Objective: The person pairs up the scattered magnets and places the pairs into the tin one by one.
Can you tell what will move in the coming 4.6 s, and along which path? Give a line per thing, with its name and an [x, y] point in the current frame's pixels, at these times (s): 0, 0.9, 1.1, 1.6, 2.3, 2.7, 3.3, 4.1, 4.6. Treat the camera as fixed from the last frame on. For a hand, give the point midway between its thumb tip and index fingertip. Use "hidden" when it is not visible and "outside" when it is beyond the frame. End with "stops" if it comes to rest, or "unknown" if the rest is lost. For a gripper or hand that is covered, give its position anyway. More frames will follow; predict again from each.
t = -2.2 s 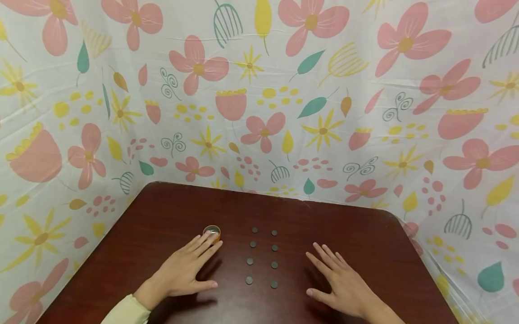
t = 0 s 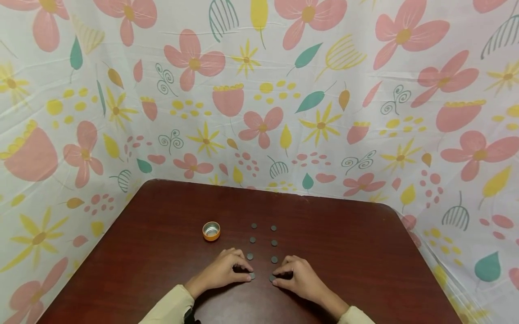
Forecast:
dark gray disc magnet: [251, 275] [260, 276] stops
left hand: [261, 276] [269, 277] [269, 278] [268, 279] [268, 275] [237, 236] [223, 228] stops
right hand: [280, 280] [271, 281] [271, 280] [271, 280] [271, 279] [269, 276] [264, 277] [267, 279] [269, 278]

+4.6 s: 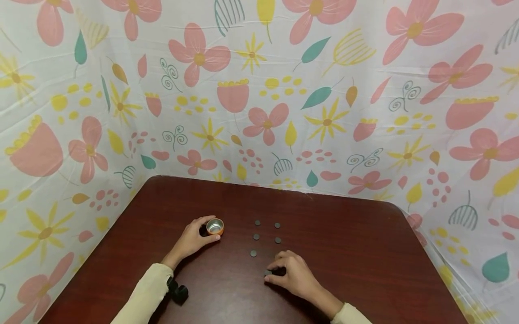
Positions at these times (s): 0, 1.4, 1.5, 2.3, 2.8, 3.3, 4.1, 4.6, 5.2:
dark gray disc magnet: [267, 273] [241, 227] [236, 225] [214, 224] hidden hidden hidden hidden hidden
dark gray disc magnet: [270, 273] [244, 227] [239, 224] [217, 224] hidden hidden hidden hidden hidden
left hand: [226, 227] [226, 227] [226, 227] [226, 226] [226, 226] [224, 222] [260, 245] [263, 251] [265, 254]
right hand: [273, 276] [247, 229] [243, 226] [224, 227] [225, 224] [257, 219] [290, 251] [287, 256] [285, 257]

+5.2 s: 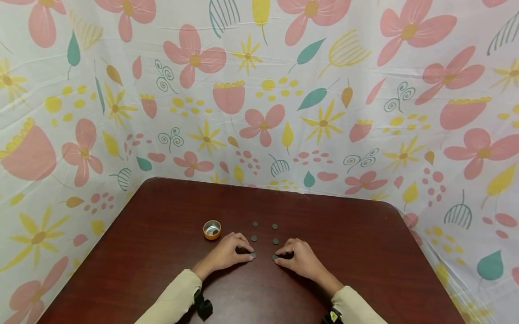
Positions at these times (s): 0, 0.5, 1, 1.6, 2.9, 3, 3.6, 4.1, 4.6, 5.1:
dark gray disc magnet: [252, 255] [260, 255] [262, 255] [261, 255] [260, 256] [261, 257] [265, 253] [267, 250] [256, 240] [233, 224]
dark gray disc magnet: [275, 257] [268, 256] [267, 255] [266, 256] [264, 256] [264, 256] [268, 253] [269, 250] [259, 240] [236, 224]
left hand: [263, 256] [270, 256] [271, 256] [260, 244] [223, 229] stops
right hand: [282, 258] [276, 257] [275, 257] [276, 253] [267, 257] [267, 257] [272, 255] [274, 253] [263, 243] [241, 227]

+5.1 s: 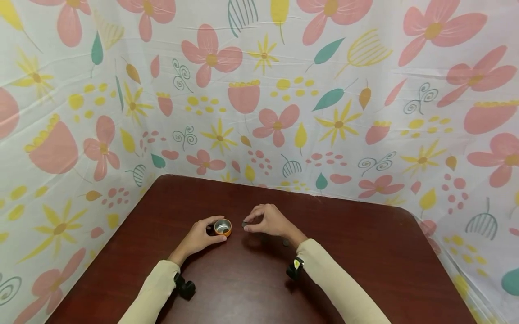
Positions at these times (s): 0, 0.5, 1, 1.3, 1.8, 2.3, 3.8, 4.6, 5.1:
dark gray disc magnet: [244, 224] [226, 221] [224, 224] hidden hidden hidden hidden hidden hidden
dark gray disc magnet: [247, 224] [229, 221] [226, 224] hidden hidden hidden hidden hidden hidden
left hand: [234, 227] [234, 227] [234, 227] [234, 227] [233, 222] [261, 226] [278, 240] [280, 241] [278, 228]
right hand: [252, 227] [235, 223] [232, 227] [234, 227] [258, 216] [294, 231] [290, 242] [284, 242] [284, 237]

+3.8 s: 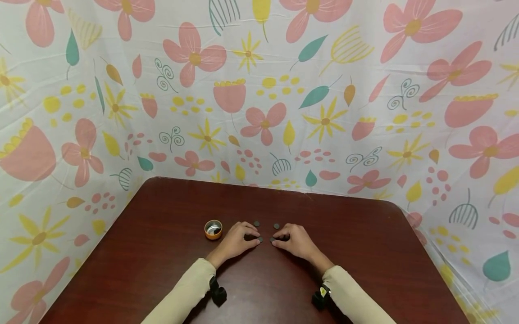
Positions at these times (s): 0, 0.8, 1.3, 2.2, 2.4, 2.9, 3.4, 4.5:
dark gray disc magnet: [260, 238] [263, 239] [262, 239] [261, 238] [261, 238] [262, 237] [262, 231] [217, 223]
dark gray disc magnet: [272, 239] [267, 240] [267, 239] [265, 238] [265, 238] [265, 237] [265, 231] [220, 223]
left hand: [269, 239] [271, 239] [268, 227] [223, 227] stops
right hand: [281, 241] [275, 240] [274, 235] [268, 240] [268, 239] [268, 238] [268, 234] [225, 224]

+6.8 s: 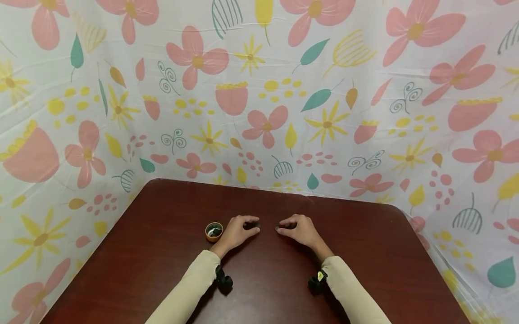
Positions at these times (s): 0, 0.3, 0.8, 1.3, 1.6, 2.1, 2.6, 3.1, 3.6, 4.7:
dark gray disc magnet: [278, 228] [278, 228] [275, 229] [269, 228] [270, 228] [269, 228] [267, 226] [266, 227] [267, 225] [253, 223]
left hand: [268, 224] [268, 225] [270, 227] [273, 228] [273, 228] [266, 222] [229, 224] [226, 230] stops
right hand: [286, 227] [286, 229] [283, 230] [277, 229] [277, 230] [278, 227] [272, 227] [270, 229] [271, 227] [256, 224]

